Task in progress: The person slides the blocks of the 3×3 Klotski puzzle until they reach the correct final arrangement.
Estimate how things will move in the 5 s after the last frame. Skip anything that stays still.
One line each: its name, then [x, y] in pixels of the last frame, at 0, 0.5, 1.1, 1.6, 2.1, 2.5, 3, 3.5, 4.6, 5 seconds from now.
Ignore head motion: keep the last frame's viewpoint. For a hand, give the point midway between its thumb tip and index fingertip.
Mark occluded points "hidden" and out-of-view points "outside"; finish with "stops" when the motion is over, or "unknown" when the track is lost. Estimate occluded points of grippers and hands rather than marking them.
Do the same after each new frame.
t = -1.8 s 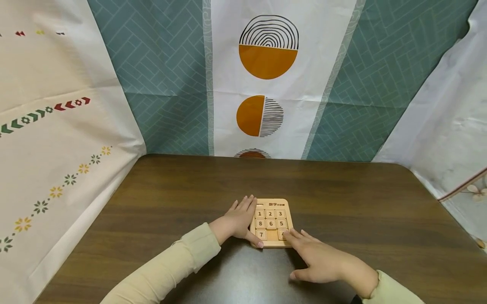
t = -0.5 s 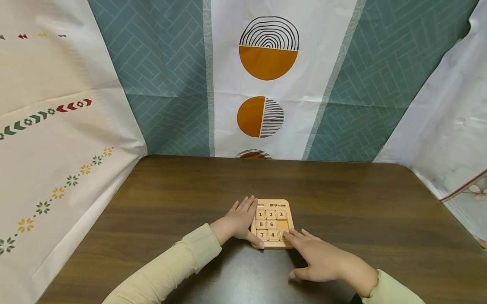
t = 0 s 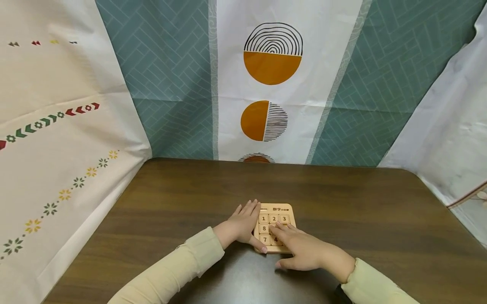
wooden number 8 tile: [264, 229] [264, 229] [264, 229] [264, 229] [264, 229] [264, 229] [264, 229] [264, 229] [266, 228] [275, 228]

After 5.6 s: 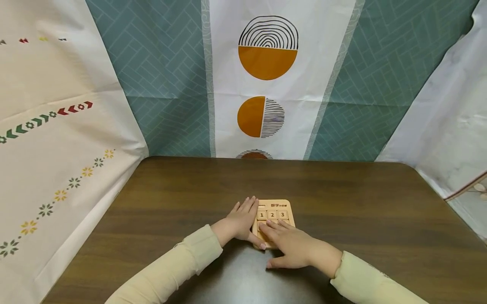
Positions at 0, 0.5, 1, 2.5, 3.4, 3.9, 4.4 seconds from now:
right hand: [260, 245] [277, 255] [278, 256] [264, 246] [261, 246] [263, 245] [269, 255]

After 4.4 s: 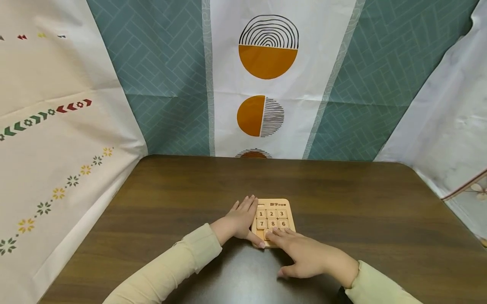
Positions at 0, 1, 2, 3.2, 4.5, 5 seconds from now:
wooden number 4 tile: [269, 235] [262, 236] [262, 236] [262, 236] [261, 232] [261, 224]
wooden number 7 tile: [262, 224] [262, 224] [262, 224] [262, 226] [272, 224] [272, 224]
right hand: [268, 254] [275, 253] [277, 245] [260, 242] [262, 253] [269, 251]

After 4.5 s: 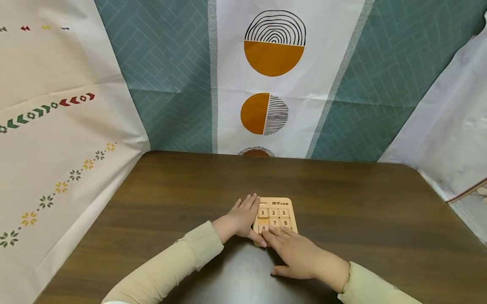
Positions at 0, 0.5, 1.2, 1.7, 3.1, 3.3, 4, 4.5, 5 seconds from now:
right hand: [264, 252] [271, 251] [287, 256] [276, 252] [265, 241] [262, 242] [268, 244] [279, 233] [283, 235]

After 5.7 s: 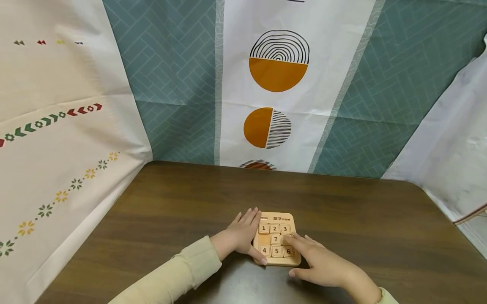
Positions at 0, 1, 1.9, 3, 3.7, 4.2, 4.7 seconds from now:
wooden number 5 tile: [277, 251] [277, 251] [277, 251] [285, 251] [285, 247] stops
wooden number 6 tile: [288, 252] hidden [286, 240] stops
wooden number 7 tile: [275, 240] [264, 239] stops
wooden number 8 tile: [287, 240] hidden [275, 239] [275, 239] [276, 245] [275, 248] [275, 238]
right hand: [283, 256] [260, 260] [277, 263] [279, 273] [271, 263] [268, 275] [262, 272]

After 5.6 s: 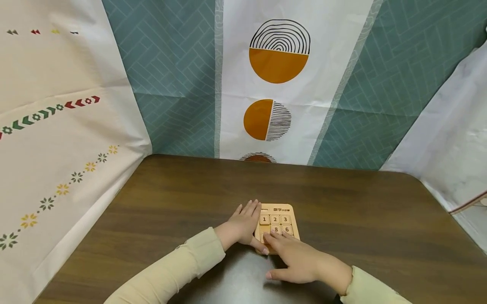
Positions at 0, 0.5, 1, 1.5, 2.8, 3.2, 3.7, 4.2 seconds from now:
wooden number 6 tile: [287, 230] [287, 230] [285, 230] [276, 229] [276, 229] [276, 229] [276, 229] hidden
wooden number 7 tile: [266, 239] [266, 240] [266, 240] [266, 240] [266, 240] [268, 241] [278, 241] hidden
wooden number 8 tile: [276, 230] [274, 230] [265, 229] stops
right hand: [262, 253] [268, 246] [272, 243] [269, 245] [278, 260] [268, 261] [273, 262] [260, 246]

